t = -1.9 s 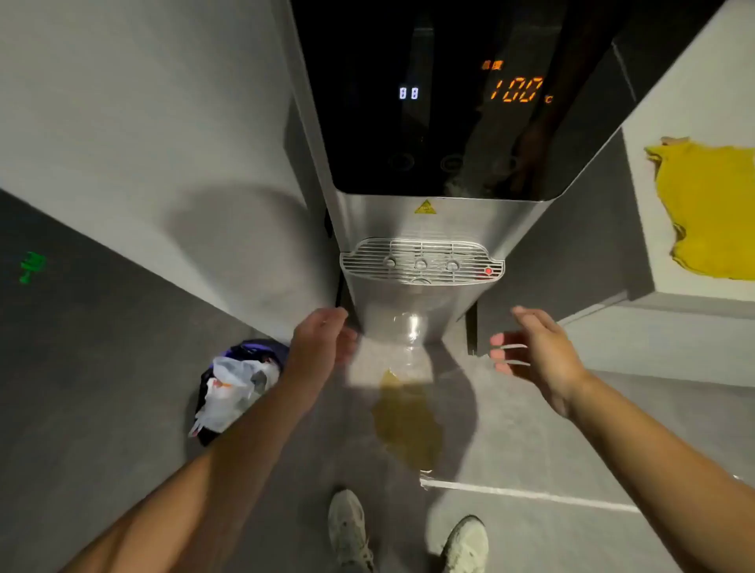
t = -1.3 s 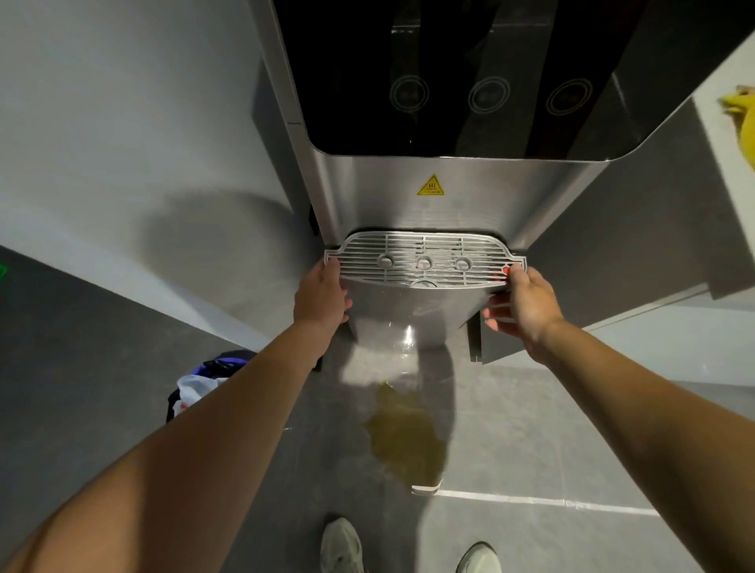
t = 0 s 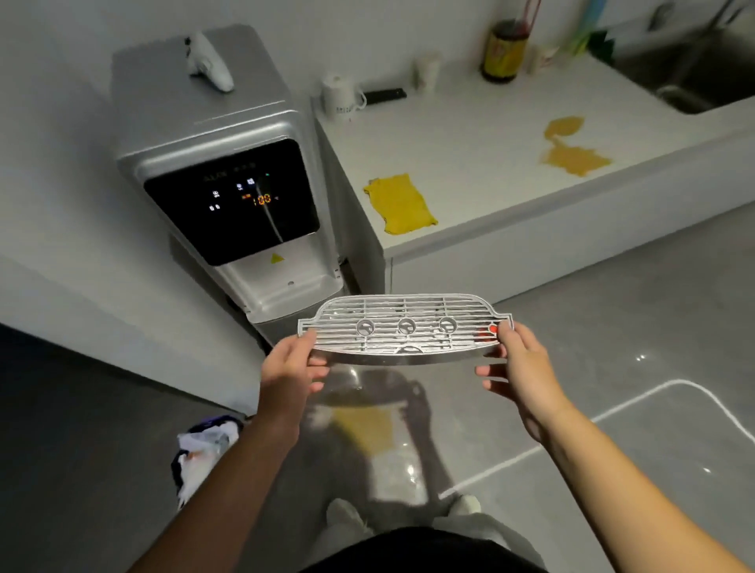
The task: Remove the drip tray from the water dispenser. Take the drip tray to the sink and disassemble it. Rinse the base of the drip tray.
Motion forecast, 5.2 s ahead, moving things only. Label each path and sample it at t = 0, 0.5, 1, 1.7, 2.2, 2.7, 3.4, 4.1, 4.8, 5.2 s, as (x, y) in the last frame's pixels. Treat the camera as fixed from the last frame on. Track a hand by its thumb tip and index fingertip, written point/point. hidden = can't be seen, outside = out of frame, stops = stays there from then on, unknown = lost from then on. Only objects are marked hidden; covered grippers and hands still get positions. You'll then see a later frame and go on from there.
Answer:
gray drip tray base: (406, 338) (608, 312) (746, 232) outside outside outside outside (743, 27) (743, 29) outside
slotted drip tray grid with red float: (406, 325) (633, 295) outside outside outside outside outside outside outside outside
left hand: (310, 333)/(319, 343) (500, 284)/(502, 295) (641, 205)/(638, 221) (745, 115)/(742, 129) (743, 71)/(744, 79) (737, 28)/(745, 35) (724, 31)/(729, 33) (695, 40)/(695, 48) (715, 28)/(704, 41) outside/(741, 7)
right hand: (501, 325)/(485, 332) (707, 326)/(681, 332) outside outside outside outside outside outside/(745, 21) outside outside

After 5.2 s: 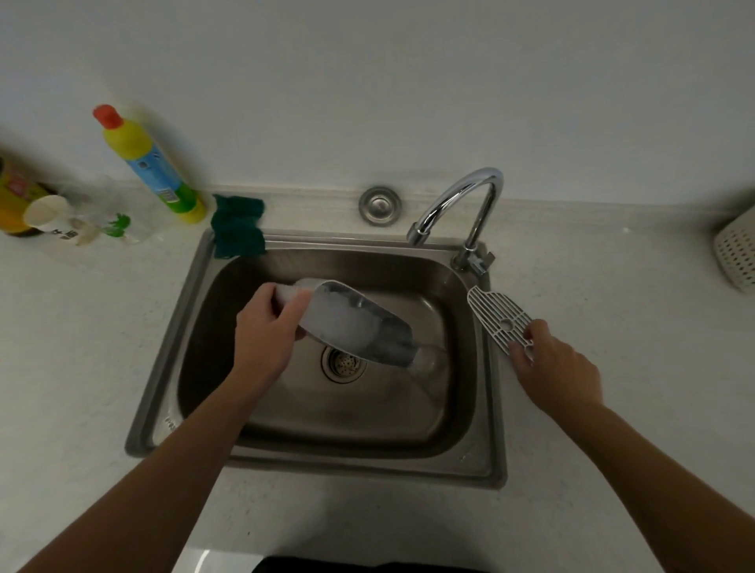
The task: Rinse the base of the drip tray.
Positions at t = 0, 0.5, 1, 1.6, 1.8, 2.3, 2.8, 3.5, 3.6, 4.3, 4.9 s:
gray drip tray base: (350, 323) (337, 300) (364, 288) (401, 280) (412, 289) (366, 284) (380, 280) (377, 291) (380, 287) (363, 289) (371, 281)
slotted drip tray grid with red float: (521, 339) (509, 326) stops
left hand: (304, 291)/(301, 300) (328, 295)/(311, 284) (275, 284)/(290, 291) (309, 280)/(333, 287) (320, 286)/(342, 295) (272, 268)/(288, 271) (296, 286)/(319, 293) (293, 298)/(291, 283) (299, 304)/(300, 290) (285, 280)/(280, 265) (305, 290)/(313, 289)
right hand: (513, 344)/(528, 344) (485, 270)/(501, 268) (477, 260)/(482, 258) (509, 261)/(482, 301) (522, 276)/(496, 316) (466, 296)/(449, 324) (469, 250)/(449, 290) (453, 311)/(452, 312) (458, 296)/(452, 295) (461, 272)/(438, 286) (447, 283)/(458, 259)

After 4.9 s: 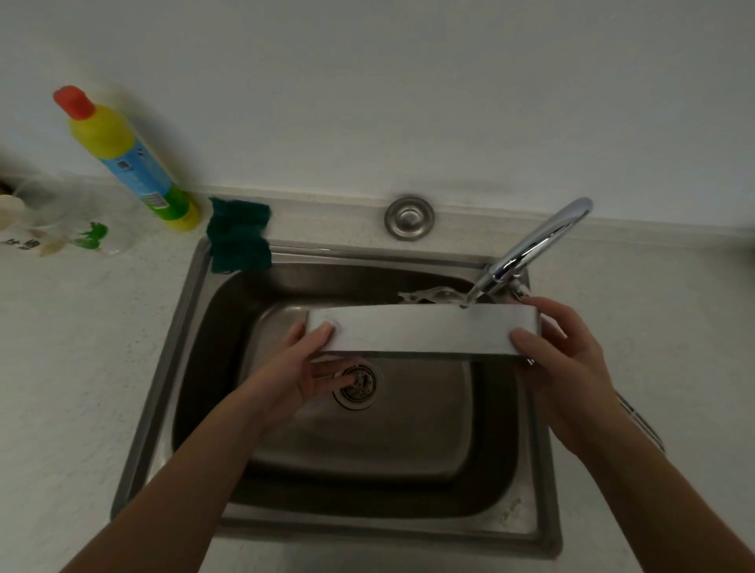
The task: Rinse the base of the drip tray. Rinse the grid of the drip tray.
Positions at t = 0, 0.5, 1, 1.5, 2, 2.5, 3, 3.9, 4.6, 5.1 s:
gray drip tray base: (422, 330) (381, 327) (340, 324) (355, 372) (243, 395) (81, 331) (114, 324) (105, 333) stops
slotted drip tray grid with red float: (631, 413) (631, 413) (631, 413) (623, 440) outside (194, 385) (190, 381) (443, 362) (424, 329) (408, 362)
left hand: (332, 328)/(335, 320) (312, 321)/(306, 293) (348, 372)/(350, 314) (372, 423)/(371, 371) (185, 464)/(134, 432) outside (46, 397)/outside (334, 328)/(344, 321) (326, 311)/(337, 302) (294, 324)/(314, 331)
right hand: (517, 335)/(522, 300) (521, 331)/(507, 305) (516, 310)/(507, 301) (524, 361)/(537, 335) (405, 380)/(420, 370) (347, 363)/(337, 351) (330, 367)/(319, 356) (530, 325)/(568, 287) (523, 300)/(522, 302) (507, 329)/(494, 342)

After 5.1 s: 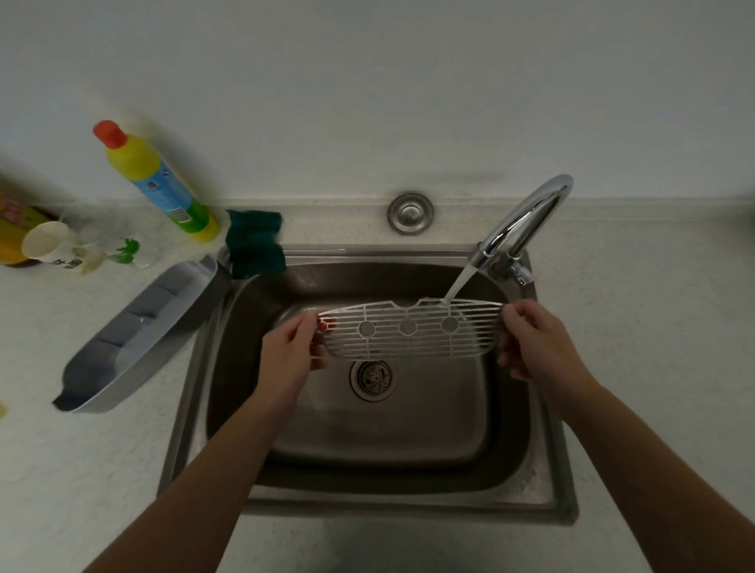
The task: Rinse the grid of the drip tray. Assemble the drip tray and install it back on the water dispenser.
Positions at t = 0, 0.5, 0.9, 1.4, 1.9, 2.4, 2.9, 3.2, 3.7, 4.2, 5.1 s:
slotted drip tray grid with red float: (408, 330) (409, 317) (422, 322) (412, 327) (398, 334) (407, 333) (375, 322) (377, 321) (356, 344) (326, 400) (288, 393)
chrome faucet handle: (521, 274) (521, 274) (521, 274) (521, 274) (521, 274) (521, 274) (521, 274) (521, 274) (519, 272) (537, 275) (537, 275)
left hand: (309, 316)/(327, 321) (317, 319)/(331, 311) (333, 311)/(343, 321) (358, 315)/(376, 315) (379, 315)/(392, 300) (353, 331)/(361, 326) (300, 342)/(303, 334) (310, 347)/(313, 336) (286, 351)/(293, 359) (272, 398)/(274, 412) (196, 430)/(212, 440)
right hand: (506, 306)/(496, 320) (510, 321)/(506, 303) (518, 329)/(514, 324) (493, 351)/(500, 335) (472, 340)/(481, 322) (487, 301)/(473, 309) (462, 317)/(456, 303) (475, 301)/(474, 287) (530, 279)/(518, 274) (464, 384)/(460, 374) (373, 398)/(378, 318)

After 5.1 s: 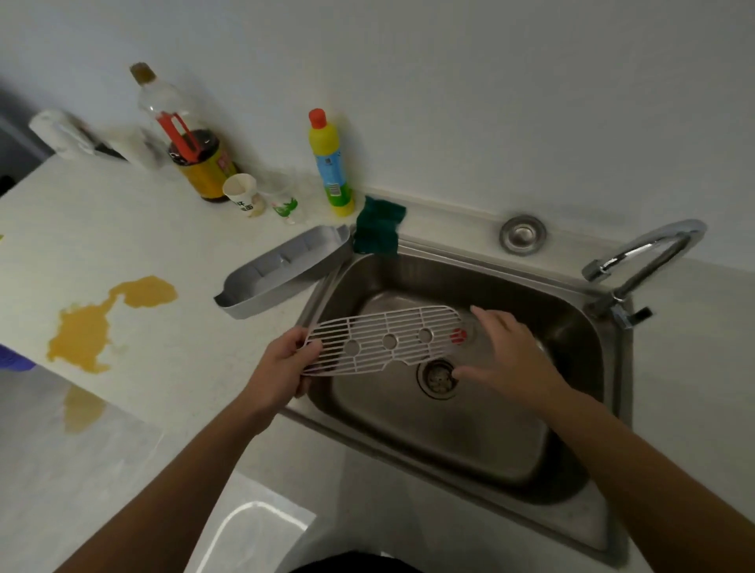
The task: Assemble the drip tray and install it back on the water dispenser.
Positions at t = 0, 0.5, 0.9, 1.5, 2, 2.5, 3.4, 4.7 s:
gray drip tray base: (284, 271) (284, 271) (284, 266) (283, 267) (287, 270) (263, 279) outside outside
slotted drip tray grid with red float: (388, 340) (289, 256) (285, 261) (283, 262) (286, 265) (262, 275) outside outside
left hand: (317, 342)/(323, 354) (253, 299)/(233, 266) (248, 296)/(231, 270) (244, 293)/(229, 268) (227, 290)/(224, 318) (185, 301)/(193, 295) outside outside
right hand: (453, 371)/(474, 309) (338, 245)/(344, 215) (332, 247)/(337, 222) (329, 247)/(330, 222) (330, 237)/(337, 237) (327, 254)/(333, 256) (26, 490)/(39, 489) outside

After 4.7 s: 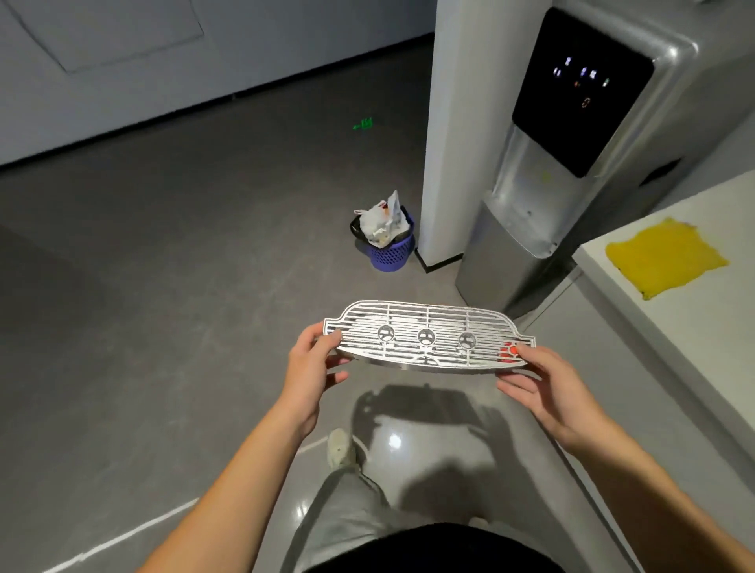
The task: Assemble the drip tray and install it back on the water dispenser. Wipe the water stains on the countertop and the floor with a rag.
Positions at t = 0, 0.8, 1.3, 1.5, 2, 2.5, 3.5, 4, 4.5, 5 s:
gray drip tray base: (427, 344) (471, 210) (502, 205) (506, 214) (515, 219) (515, 218) (519, 195) (519, 195) hidden hidden
slotted drip tray grid with red float: (427, 336) (475, 195) (506, 192) (509, 203) (519, 207) (519, 207) (523, 193) (523, 193) hidden hidden
yellow rag: (664, 256) (664, 256) (664, 256) (664, 256) (664, 256) (664, 256) (665, 256) (668, 335) outside outside
left hand: (338, 333)/(343, 328) (425, 171)/(431, 170) (471, 171)/(475, 174) (477, 183)/(481, 183) (489, 188)/(487, 195) (491, 185)/(492, 189) (500, 169)/(499, 175) (615, 221)/(616, 223) outside outside
right hand: (515, 349)/(506, 347) (524, 244)/(521, 245) (534, 234)/(534, 234) (535, 240)/(536, 249) (545, 245)/(544, 243) (546, 245)/(543, 247) (642, 225)/(668, 241) (714, 299)/(685, 314) outside outside

